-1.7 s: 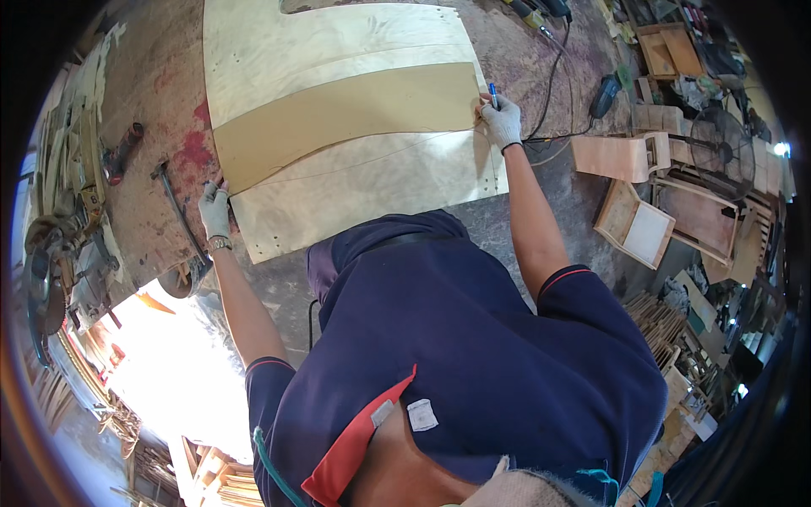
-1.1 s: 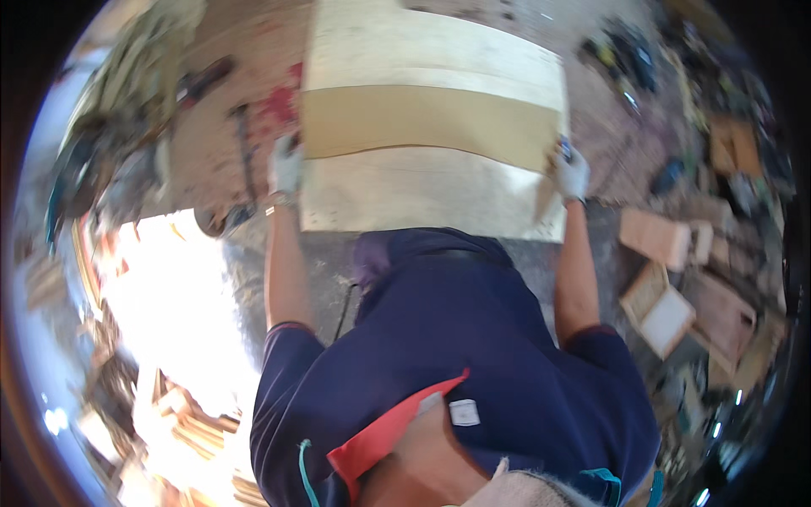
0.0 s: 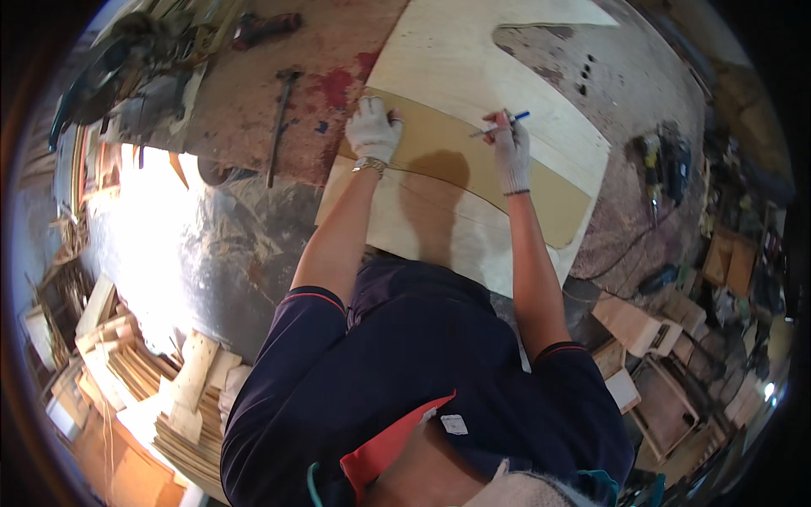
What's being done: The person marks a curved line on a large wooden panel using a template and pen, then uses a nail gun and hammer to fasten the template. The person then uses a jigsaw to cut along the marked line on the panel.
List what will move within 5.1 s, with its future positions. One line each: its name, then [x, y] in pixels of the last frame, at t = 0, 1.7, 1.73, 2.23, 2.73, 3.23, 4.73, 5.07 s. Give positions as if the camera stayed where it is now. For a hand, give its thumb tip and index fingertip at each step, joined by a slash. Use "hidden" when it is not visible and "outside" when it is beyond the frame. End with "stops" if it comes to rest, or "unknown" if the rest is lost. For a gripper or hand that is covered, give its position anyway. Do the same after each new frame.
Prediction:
blue and white marker pen: [501, 124] [496, 136] [505, 140] [544, 158] [551, 158] [593, 186] [592, 196] [581, 222]
left hand: [394, 110]/[377, 105] [389, 119]/[370, 108] [389, 119]/[369, 108] [398, 114]/[380, 104] [527, 222]/[538, 182] stops
right hand: [497, 116]/[485, 121] [488, 135]/[487, 135] [497, 138]/[495, 139] [542, 155]/[537, 156] [547, 158]/[545, 156] [590, 188]/[586, 183] [589, 196]/[589, 193] [577, 220]/[580, 216]

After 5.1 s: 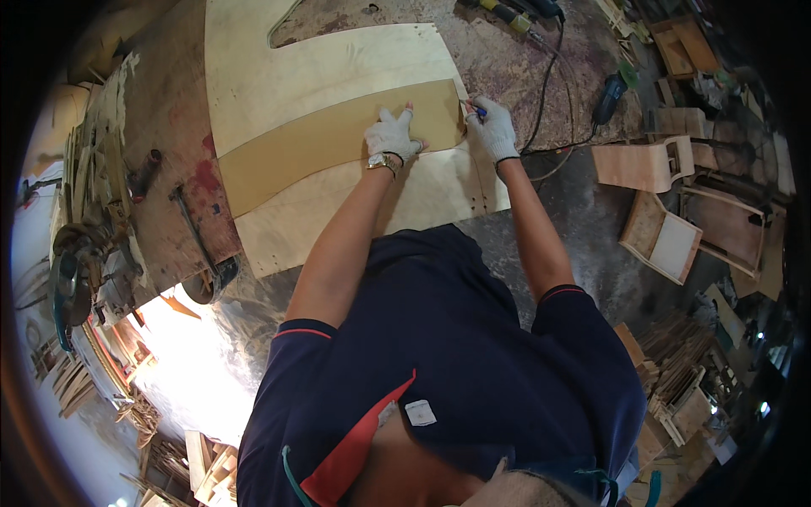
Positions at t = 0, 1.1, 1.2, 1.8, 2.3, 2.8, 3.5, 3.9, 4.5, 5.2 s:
blue and white marker pen: [474, 108] [436, 152] [430, 152] [429, 155] [346, 211] [253, 216] [262, 215] [308, 188] [388, 168] [483, 153]
left hand: [427, 146]/[408, 104] [428, 145]/[411, 105] [426, 144]/[411, 106] [424, 144]/[398, 101] [430, 135]/[411, 90] [446, 125]/[427, 90] [433, 125]/[423, 91] [431, 119]/[423, 90] [431, 146]/[407, 91] [427, 145]/[402, 90]
right hand: [467, 109]/[469, 103] [438, 159]/[442, 149] [431, 160]/[433, 150] [420, 157]/[420, 153] [340, 219]/[341, 212] [254, 224]/[247, 219] [260, 219]/[256, 215] [301, 192]/[303, 187] [381, 178]/[386, 165] [475, 145]/[477, 147]

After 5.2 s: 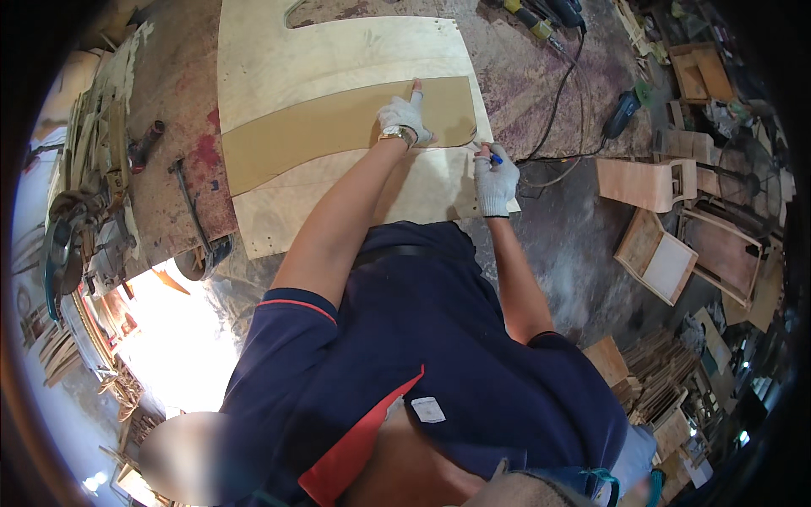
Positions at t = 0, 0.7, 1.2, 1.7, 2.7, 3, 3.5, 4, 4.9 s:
curved tan cardboard template: [346, 120] [353, 103] [345, 104] [407, 123] [520, 362] [539, 358] [577, 352] [628, 353] [683, 368]
blue and white marker pen: [490, 155] [493, 104] [478, 125] [531, 203] [501, 395] [523, 402] [558, 392] [610, 388] [665, 396]
left hand: [435, 140]/[416, 82] [388, 140]/[377, 137] [348, 199]/[343, 194] [354, 187]/[347, 186] [438, 263]/[435, 254] [509, 266]/[515, 254] [506, 252]/[511, 244] [614, 270]/[612, 264] [624, 289]/[622, 284]
right hand: [483, 145]/[485, 148] [476, 103]/[474, 110] [461, 122]/[462, 126] [518, 196]/[515, 196] [501, 394]/[501, 393] [525, 400]/[521, 399] [560, 391]/[557, 391] [612, 387]/[610, 386] [667, 393]/[666, 392]

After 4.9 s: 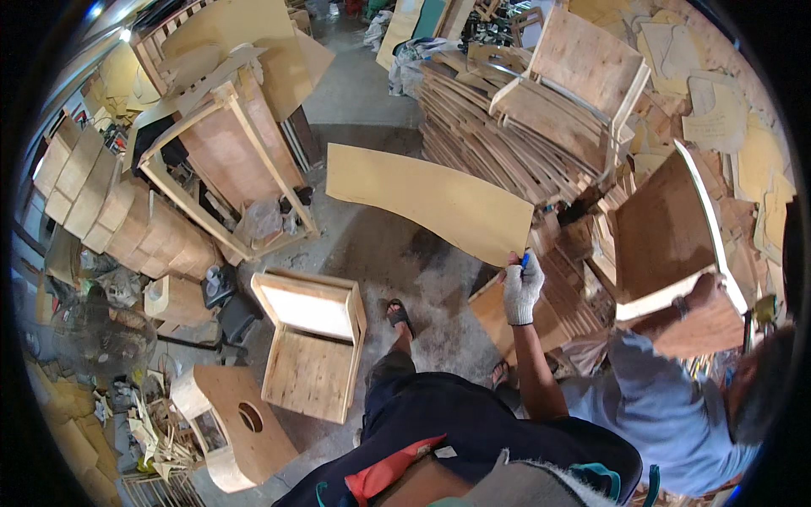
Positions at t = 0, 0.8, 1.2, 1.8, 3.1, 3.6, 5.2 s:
curved tan cardboard template: [433, 196] [494, 17] [504, 28] hidden hidden hidden hidden
blue and white marker pen: [523, 262] [533, 84] [514, 64] [367, 162] outside outside hidden
left hand: [365, 426]/[362, 427] [333, 247]/[331, 244] [361, 314]/[356, 319] [391, 328]/[382, 335] outside outside unknown
right hand: [515, 255]/[512, 263] [524, 77]/[525, 77] [507, 58]/[509, 56] [357, 152]/[357, 162] outside outside unknown

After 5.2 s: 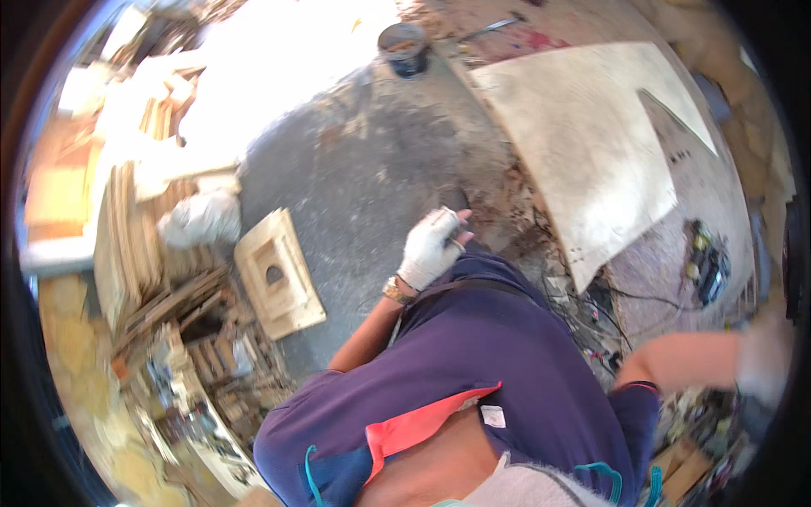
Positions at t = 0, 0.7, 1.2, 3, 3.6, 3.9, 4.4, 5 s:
yellow pneumatic nail gun: [694, 253] [694, 253] [694, 253] [658, 247] [543, 125] [471, 66] [387, 60] [430, 65]
thin air hose with metal coupler: hidden [654, 322] [654, 322] [601, 302] [553, 197] [524, 100] [540, 114] [554, 138]
left hand: [468, 237]/[468, 216] [464, 107]/[484, 82] [464, 91]/[481, 84] [592, 200]/[585, 211] [546, 143]/[544, 147] [472, 73]/[473, 77] [423, 78]/[422, 80] [451, 87]/[447, 75]

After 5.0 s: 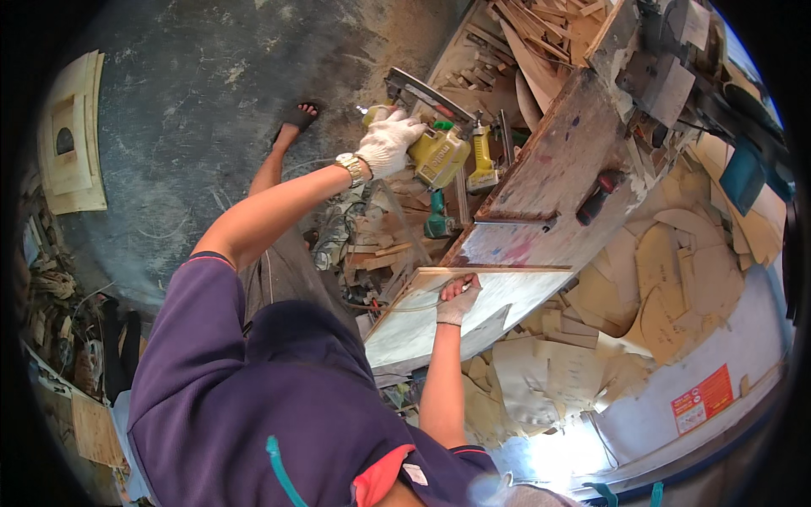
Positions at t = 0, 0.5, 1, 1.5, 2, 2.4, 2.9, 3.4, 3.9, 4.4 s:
yellow pneumatic nail gun: [421, 137] [420, 158] [388, 247] [400, 265] [411, 267] hidden hidden hidden hidden hidden
teal pneumatic nail gun: [438, 213] [438, 213] [438, 213] [438, 213] [438, 213] [436, 189] [326, 179] [372, 341] outside [454, 499]
thin air hose with metal coupler: [412, 304] [418, 315] [410, 324] [410, 328] [394, 320] [391, 295] [400, 299] [386, 401] [406, 506] outside
left hand: [404, 154]/[422, 130] [403, 174]/[421, 153] [377, 256]/[391, 249] [392, 273]/[401, 267] [405, 215]/[412, 200] [420, 194]/[428, 184] [304, 181]/[307, 157] [377, 315]/[354, 317] outside outside
right hand: [479, 275]/[469, 277] [478, 281]/[466, 284] [478, 288]/[465, 292] [476, 296]/[464, 296] [470, 290]/[456, 292] [464, 264]/[450, 267] [461, 258]/[448, 254] [374, 389]/[382, 376] [388, 477]/[423, 495] [394, 490]/[428, 491]

